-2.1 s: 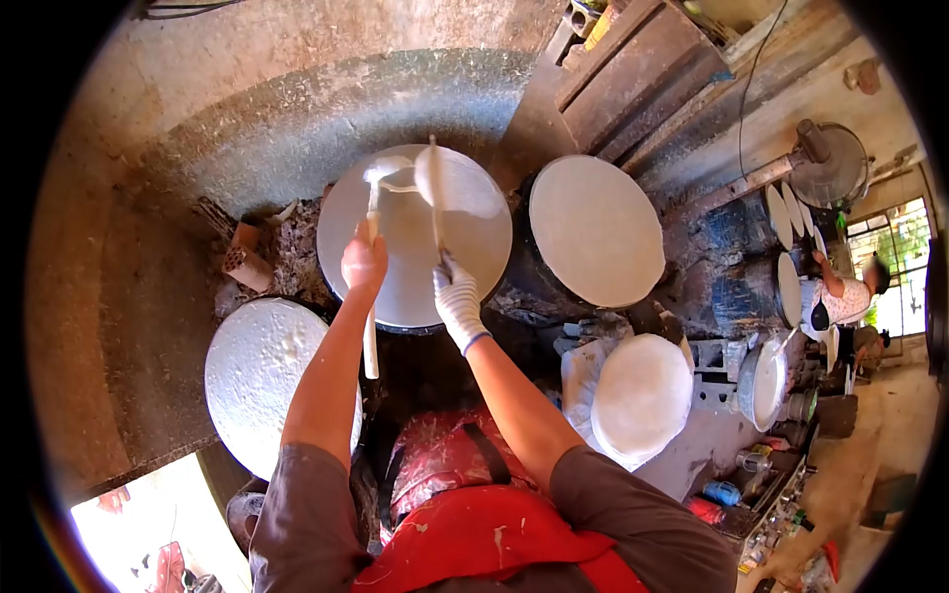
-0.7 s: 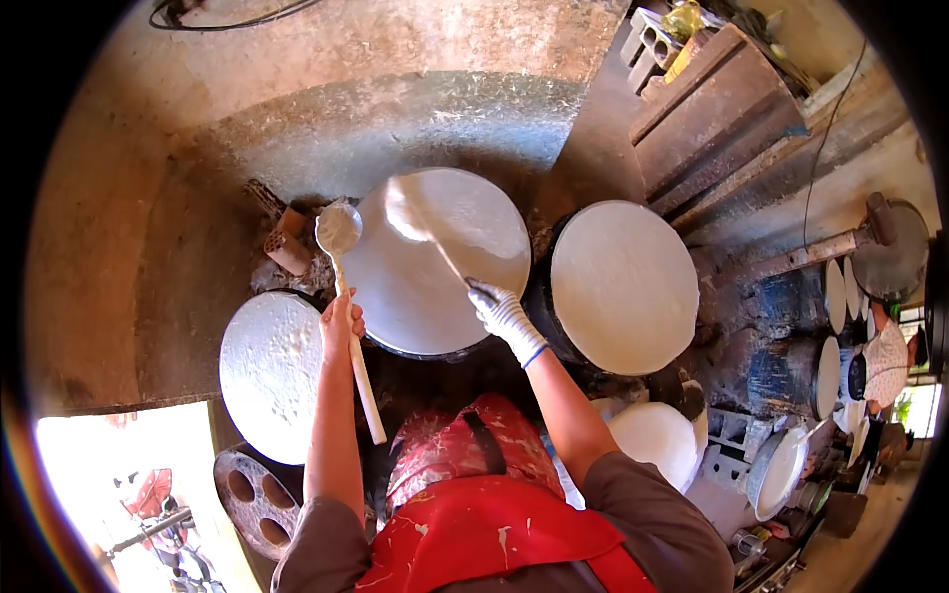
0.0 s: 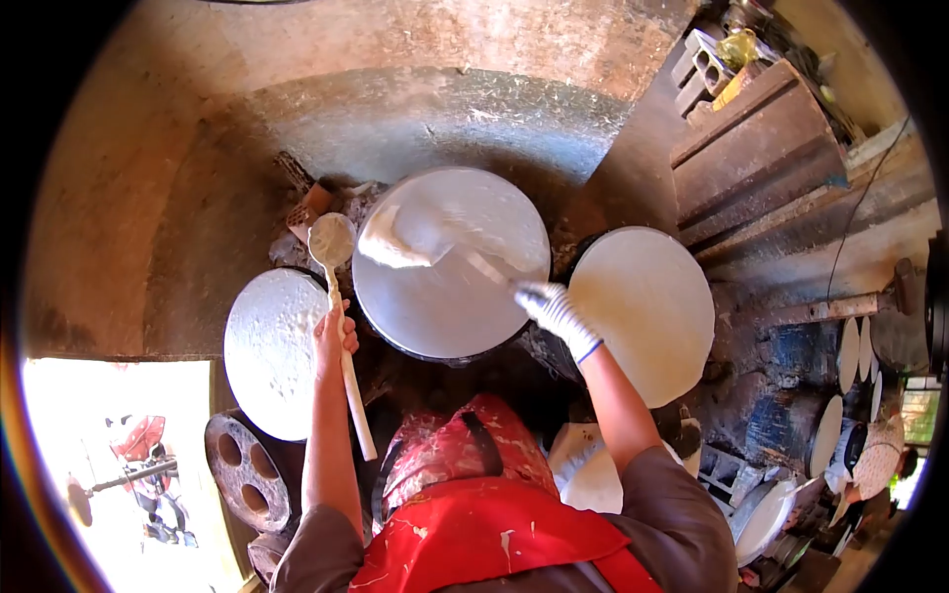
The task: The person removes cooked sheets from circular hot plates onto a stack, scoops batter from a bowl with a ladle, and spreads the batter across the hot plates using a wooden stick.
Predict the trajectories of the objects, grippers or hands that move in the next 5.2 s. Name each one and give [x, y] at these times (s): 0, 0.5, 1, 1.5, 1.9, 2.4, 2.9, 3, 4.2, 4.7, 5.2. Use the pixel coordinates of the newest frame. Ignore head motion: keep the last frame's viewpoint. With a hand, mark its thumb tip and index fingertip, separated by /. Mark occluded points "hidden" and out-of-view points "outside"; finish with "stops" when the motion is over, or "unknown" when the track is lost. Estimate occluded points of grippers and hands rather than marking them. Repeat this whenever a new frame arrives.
long-handled ladle: [335, 299] [324, 320] [336, 345] [361, 400] [364, 415] [312, 436] [321, 441] [326, 442] [384, 456] [361, 447] [339, 450]
flat wooden spreading stick: [477, 262] [485, 258] [492, 274] [487, 305] [485, 374] [391, 364] [423, 379] [406, 385] [533, 345] [543, 302] [537, 292]
left hand: [334, 305]/[347, 302] [325, 327]/[337, 322] [338, 353]/[346, 352] [365, 408]/[372, 413] [364, 432]/[375, 419] [313, 455]/[328, 441] [325, 464]/[338, 448] [332, 468]/[342, 450] [393, 488]/[402, 459] [366, 482]/[377, 454] [346, 485]/[358, 459]
right hand: [513, 297]/[509, 288] [528, 277]/[521, 268] [538, 291]/[532, 284] [545, 341]/[540, 326] [517, 431]/[522, 408] [399, 400]/[392, 409] [445, 428]/[436, 436] [426, 423]/[427, 435] [567, 389]/[563, 409] [561, 340]/[554, 365] [540, 353]/[549, 323]

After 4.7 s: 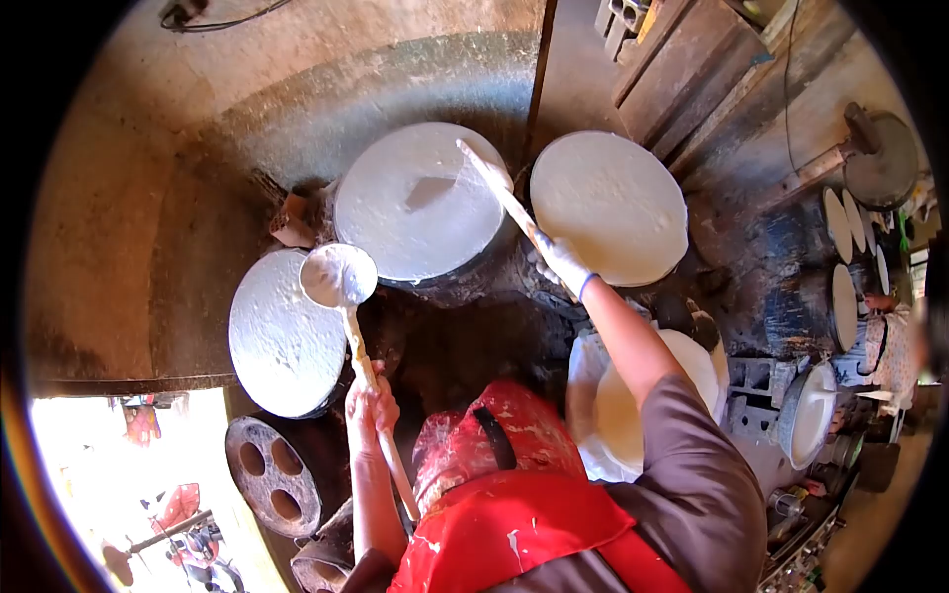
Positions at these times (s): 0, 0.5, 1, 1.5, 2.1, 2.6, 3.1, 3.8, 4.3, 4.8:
long-handled ladle: [359, 353] [339, 364] [357, 343] [351, 349] [361, 297] [371, 259] [320, 231] [322, 311] [414, 256] [407, 298]
flat wooden spreading stick: [507, 200] [498, 190] [451, 212] [482, 220] [457, 191] [491, 235] [469, 257] [527, 183] [692, 173] [789, 193]
round white cooked sheet: [609, 208] [609, 208] [609, 208] [609, 208] [609, 208] [609, 208] [609, 208] [609, 208] [601, 216] [651, 197]
left hand: [369, 388]/[378, 363] [350, 399]/[361, 375] [362, 379]/[377, 354] [349, 379]/[368, 360] [354, 309]/[373, 298] [373, 251]/[379, 260] [309, 202]/[328, 193] [308, 327]/[336, 308] [399, 281]/[431, 265] [392, 323]/[424, 303]
right hand: [534, 230]/[537, 258] [518, 245]/[518, 216] [471, 259]/[472, 243] [503, 263]/[506, 244] [495, 229]/[491, 216] [530, 283]/[521, 279] [492, 330]/[496, 309] [559, 259]/[563, 262] [678, 227]/[683, 234] [739, 222]/[733, 215]

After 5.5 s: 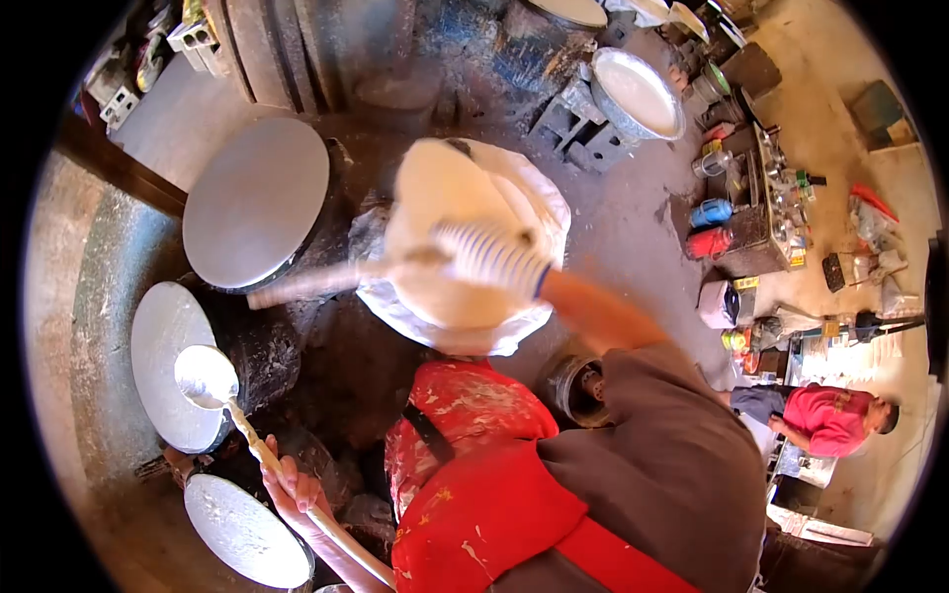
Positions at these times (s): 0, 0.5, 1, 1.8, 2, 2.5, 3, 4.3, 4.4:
long-handled ladle: [258, 448] [294, 392] [295, 407] [468, 560] [566, 516] [544, 491] [639, 576] [376, 516] [317, 458]
flat wooden spreading stick: [341, 277] [457, 246] [441, 237] [358, 532] [499, 554] [541, 525] outside [309, 472] [280, 352]
round white cooked sheet: [452, 230] [454, 252] stops
left hand: [263, 470]/[270, 439] [294, 418]/[307, 382] [295, 430]/[305, 394] [469, 562]/[465, 550] [563, 524]/[557, 517] [542, 500]/[539, 494] [646, 577]/[628, 581] [378, 518]/[379, 503] [319, 460]/[325, 445]
right hand: [446, 262]/[445, 250] [509, 285]/[510, 270] [502, 272]/[498, 251] [393, 499]/[387, 493] [482, 529]/[477, 535] [535, 519]/[529, 515] [568, 565]/[568, 581] [424, 458]/[397, 446] [419, 368]/[393, 352]

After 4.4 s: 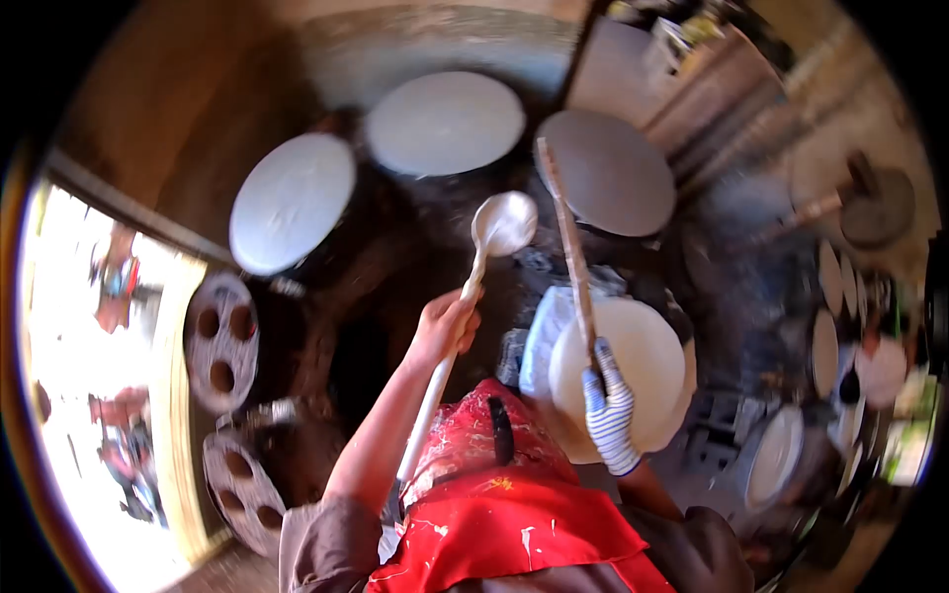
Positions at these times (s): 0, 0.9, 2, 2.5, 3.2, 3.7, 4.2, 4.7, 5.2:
long-handled ladle: [469, 294] [631, 193] [628, 144] [610, 142] [592, 136] [580, 134] [569, 135] [562, 132] [548, 136]
flat wooden spreading stick: [571, 245] [647, 239] [655, 175] [656, 175] [642, 192] [641, 193] [645, 172] [635, 166] [621, 156]
left hand: [471, 296]/[483, 300] [641, 196]/[649, 188] [627, 149]/[638, 141] [610, 146]/[618, 138] [599, 139]/[602, 132] [592, 138]/[586, 135] [577, 138]/[571, 139] [569, 133]/[565, 141] [555, 135]/[551, 145]
right hand: [593, 373]/[602, 347] [612, 285]/[628, 280] [623, 183]/[632, 192] [627, 184]/[640, 193] [604, 203]/[614, 210] [608, 215]/[617, 219] [629, 200]/[633, 201] [630, 199]/[630, 197] [629, 199]/[629, 195]

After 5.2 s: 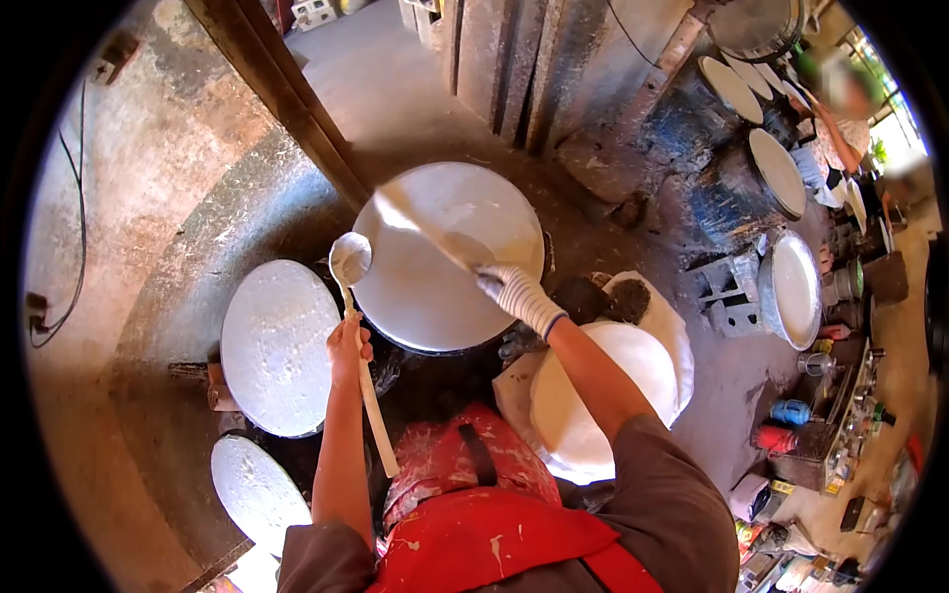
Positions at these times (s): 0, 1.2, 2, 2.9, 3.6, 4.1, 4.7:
long-handled ladle: [351, 319] [335, 355] [351, 381] [306, 407] [330, 431] [355, 425] [395, 438]
flat wooden spreading stick: [434, 239] [451, 209] [439, 309] [361, 344] [463, 359] [490, 353] [484, 357]
left hand: [354, 314]/[362, 320] [334, 349]/[343, 349] [353, 375]/[362, 386] [303, 416]/[320, 395] [328, 436]/[343, 422] [354, 432]/[368, 418] [406, 453]/[408, 428]
right hand: [480, 283]/[478, 271] [513, 232]/[503, 228] [524, 334]/[516, 319] [361, 361]/[357, 361] [476, 417]/[468, 416] [524, 403]/[524, 429] [529, 398]/[525, 418]

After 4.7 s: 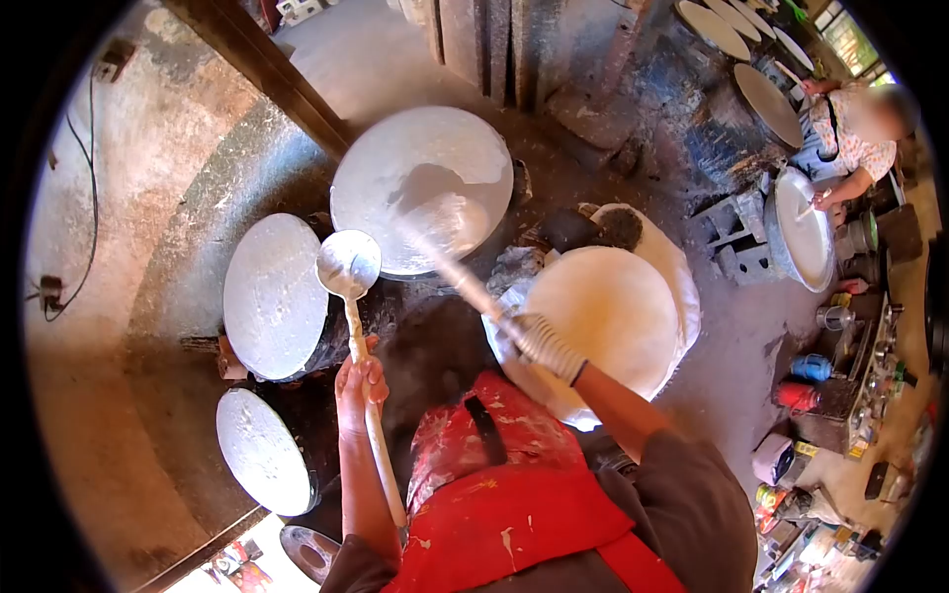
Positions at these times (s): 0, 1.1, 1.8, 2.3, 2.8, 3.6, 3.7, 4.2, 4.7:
long-handled ladle: [357, 347] [377, 341] [348, 359] [342, 364] [332, 370] [328, 377] [328, 375] [328, 371] [339, 347]
flat wooden spreading stick: [457, 276] [520, 223] [475, 191] [514, 205] [471, 224] [449, 233] [430, 243] [424, 212] [397, 213]
left hand: [366, 360]/[373, 340] [383, 354]/[391, 334] [352, 376]/[363, 354] [343, 383]/[358, 360] [334, 390]/[349, 368] [331, 394]/[347, 372] [328, 391]/[344, 369] [330, 387]/[345, 365] [342, 359]/[355, 341]
right hand: [505, 315]/[505, 341] [572, 255]/[575, 284] [522, 249]/[511, 218] [518, 250]/[523, 230] [503, 295]/[504, 275] [475, 296]/[475, 276] [466, 307]/[467, 286] [450, 276]/[451, 251] [440, 262]/[435, 237]

